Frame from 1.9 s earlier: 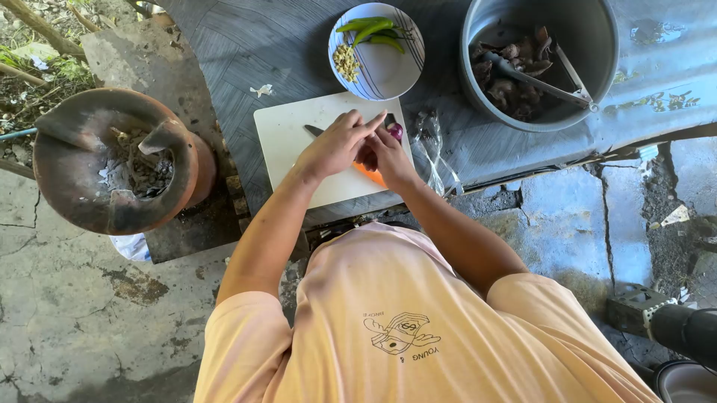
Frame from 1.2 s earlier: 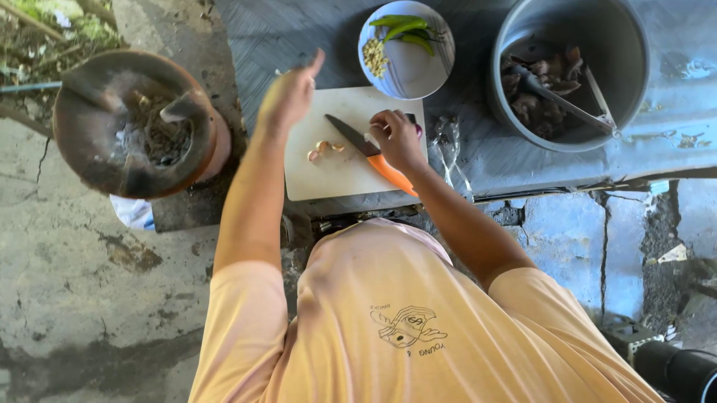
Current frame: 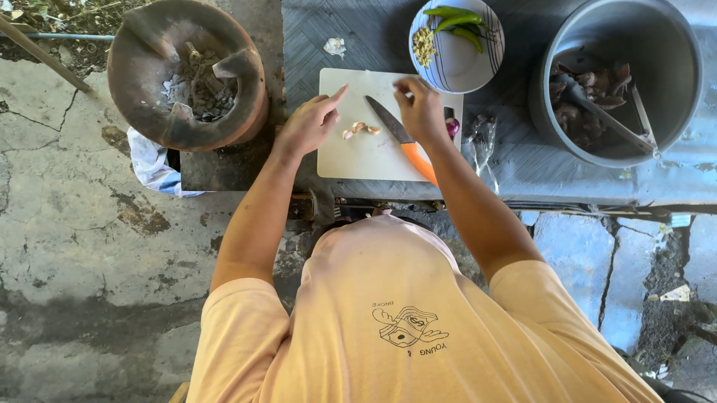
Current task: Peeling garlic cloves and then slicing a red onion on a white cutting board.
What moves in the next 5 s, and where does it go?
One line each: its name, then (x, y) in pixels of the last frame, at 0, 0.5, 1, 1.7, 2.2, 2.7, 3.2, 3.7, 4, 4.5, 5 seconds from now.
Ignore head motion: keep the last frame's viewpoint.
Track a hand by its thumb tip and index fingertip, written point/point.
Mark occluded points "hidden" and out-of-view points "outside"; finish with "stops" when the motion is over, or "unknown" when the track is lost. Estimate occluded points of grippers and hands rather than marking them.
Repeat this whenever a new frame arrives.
orange-handled knife: (406, 141) (406, 141) (393, 144) (367, 153) (370, 162) (374, 166) (372, 168) (372, 169) (358, 163) (354, 165) (360, 169)
garlic clove: (408, 96) (420, 109) stops
left hand: (337, 115)/(347, 83) (351, 133)/(366, 100) (340, 135)/(359, 101) (367, 179)/(369, 156) (374, 190)/(372, 161) (377, 193)/(376, 162) (376, 194)/(375, 164) (376, 193)/(379, 170) (365, 190)/(362, 164) (363, 191)/(357, 161) (368, 194)/(362, 165)
right hand: (397, 92)/(397, 83) (397, 127)/(398, 115) (396, 158)/(395, 141) (377, 156)/(375, 155) (379, 96)/(388, 123) (391, 86)/(398, 111) (382, 98)/(393, 125) (388, 94)/(395, 119) (380, 116)/(380, 114) (365, 130)/(352, 120) (368, 104)/(365, 110)

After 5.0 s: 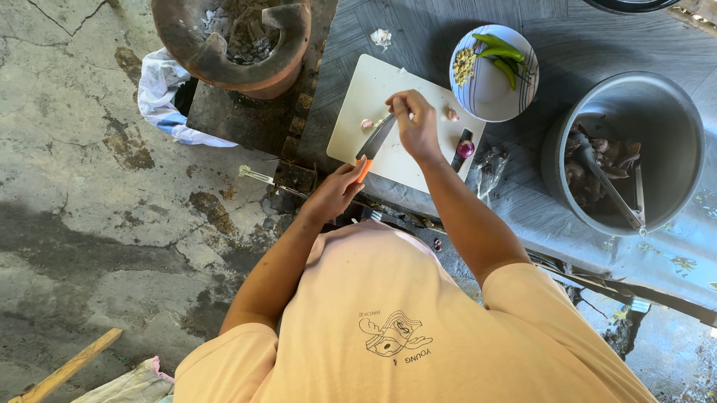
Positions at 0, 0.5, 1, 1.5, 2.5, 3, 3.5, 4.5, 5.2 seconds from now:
orange-handled knife: (365, 159) (367, 155) (358, 148) (371, 158) (361, 148) (357, 146) (352, 142) (486, 157) (403, 163)
garlic clove: (377, 122) (377, 122) (377, 122) (381, 125) (389, 131) (421, 126) stops
garlic clove: (450, 113) (450, 113) (450, 113) (450, 113) (450, 113) (450, 113) (450, 113) hidden (371, 88)
left hand: (365, 185)/(369, 155) (366, 184)/(370, 154) (359, 179)/(362, 149) (368, 185)/(373, 156) (362, 176)/(364, 146) (360, 174)/(359, 144) (359, 168)/(358, 138) (452, 133)/(484, 122) (370, 93)/(394, 53)
right hand: (395, 98)/(389, 103) (399, 76)/(395, 107) (399, 91)/(396, 87) (409, 114)/(409, 115) (384, 137)/(383, 125) (374, 102)/(375, 114) (344, 83)/(352, 106) (484, 162)/(473, 163) (401, 166)/(401, 171)

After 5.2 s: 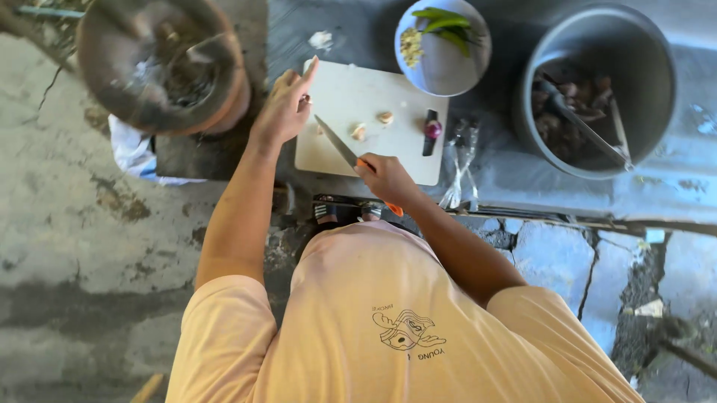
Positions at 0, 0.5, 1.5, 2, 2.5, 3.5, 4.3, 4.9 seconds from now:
orange-handled knife: (358, 165) (350, 177) (320, 172) (308, 155) (375, 144) (379, 139) stops
pinkish garlic clove: (319, 130) hidden hidden hidden hidden (357, 125) (357, 132) (349, 124)
garlic clove: (306, 100) hidden hidden hidden (349, 114) hidden hidden hidden
left hand: (309, 103)/(318, 59) (319, 140)/(328, 101) (337, 194)/(330, 162) (327, 185)/(321, 154) (329, 138)/(341, 100) (351, 136)/(362, 102) (357, 142)/(365, 103) (343, 129)/(349, 89)
right hand: (359, 168)/(361, 171) (358, 168)/(358, 173) (345, 92)/(348, 122) (347, 90)/(342, 100) (383, 133)/(387, 112) (357, 136)/(352, 126) (363, 137)/(364, 133) (354, 130)/(357, 132)

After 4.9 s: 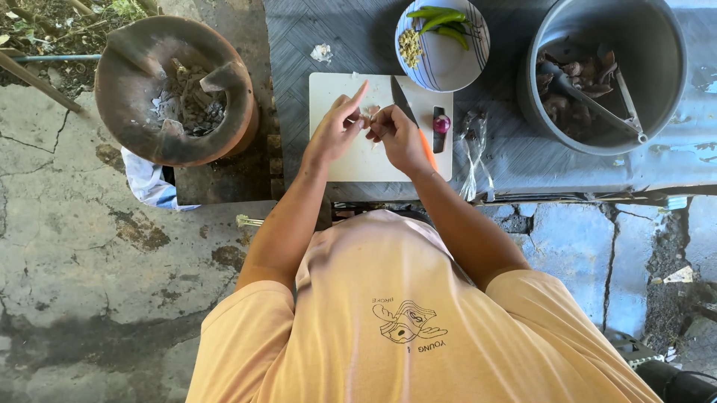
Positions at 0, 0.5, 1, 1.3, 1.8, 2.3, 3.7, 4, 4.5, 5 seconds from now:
pinkish garlic clove: (365, 119) (360, 119) (357, 119) (359, 122) (356, 121) (349, 114) (331, 115) (328, 125) hidden hidden
left hand: (363, 123)/(367, 82) (363, 126)/(363, 80) (363, 129)/(358, 79) (364, 132)/(362, 83) (360, 129)/(353, 82) (359, 120)/(349, 72) (339, 123)/(337, 75) (330, 128)/(327, 81) (340, 127)/(346, 80) (361, 119)/(360, 73)
right hand: (374, 122)/(377, 123) (365, 123)/(366, 118) (364, 120)/(363, 113) (363, 122)/(366, 119) (362, 121)/(366, 120) (362, 116)/(366, 113) (354, 99)/(352, 102) (344, 59)/(343, 54) (365, 116)/(367, 103) (362, 120)/(363, 118)

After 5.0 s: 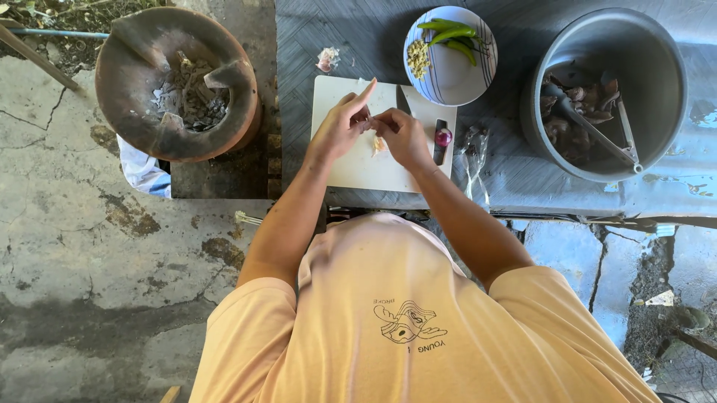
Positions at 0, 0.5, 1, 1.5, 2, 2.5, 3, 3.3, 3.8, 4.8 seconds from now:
garlic clove: (369, 120) (382, 122) (387, 115) (392, 117) (392, 122) (389, 125) (397, 119) (397, 114) (394, 120) (389, 116)
left hand: (372, 124)/(377, 78) (380, 120)/(383, 78) (389, 116)/(390, 76) (391, 120)/(397, 79) (389, 117)/(399, 78) (384, 117)/(380, 74) (392, 121)/(401, 73) (395, 120)/(403, 73) (394, 124)/(403, 76) (388, 121)/(400, 72)
right hand: (373, 125)/(375, 122) (386, 123)/(381, 119) (390, 128)/(384, 114) (398, 121)/(392, 116) (397, 123)/(389, 120) (398, 123)/(393, 120) (398, 122)/(399, 120) (400, 118)/(399, 117) (399, 119)/(399, 118) (393, 121)/(396, 113)

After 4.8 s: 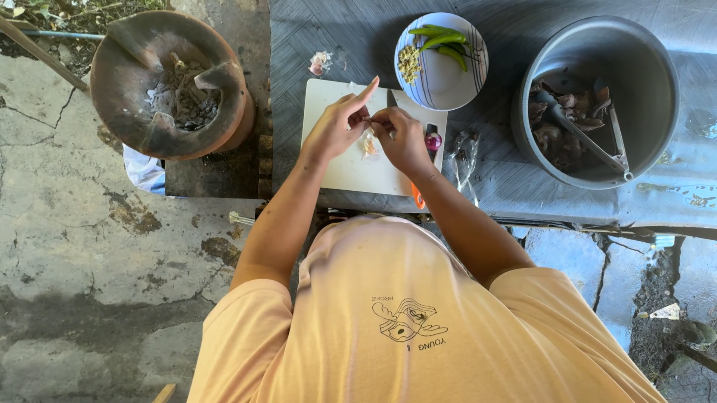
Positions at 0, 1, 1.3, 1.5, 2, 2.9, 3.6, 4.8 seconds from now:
garlic clove: (369, 146) (369, 146) (369, 146) (369, 146) (369, 146) (369, 146) (369, 146) (336, 110)
garlic clove: (369, 121) (367, 121) (362, 116) (365, 117) (365, 124) (329, 120) (319, 123) (322, 136)
left hand: (369, 126)/(378, 78) (364, 121)/(371, 77) (362, 117)/(361, 71) (366, 121)/(368, 76) (363, 117)/(369, 79) (330, 116)/(333, 79) (320, 112)/(314, 73) (325, 120)/(319, 77)
right hand: (374, 125)/(376, 118) (369, 122)/(370, 123) (369, 120)/(370, 119) (369, 124)/(370, 119) (373, 122)/(371, 124) (364, 123)/(362, 123) (353, 130)/(351, 130) (325, 122)/(329, 119)

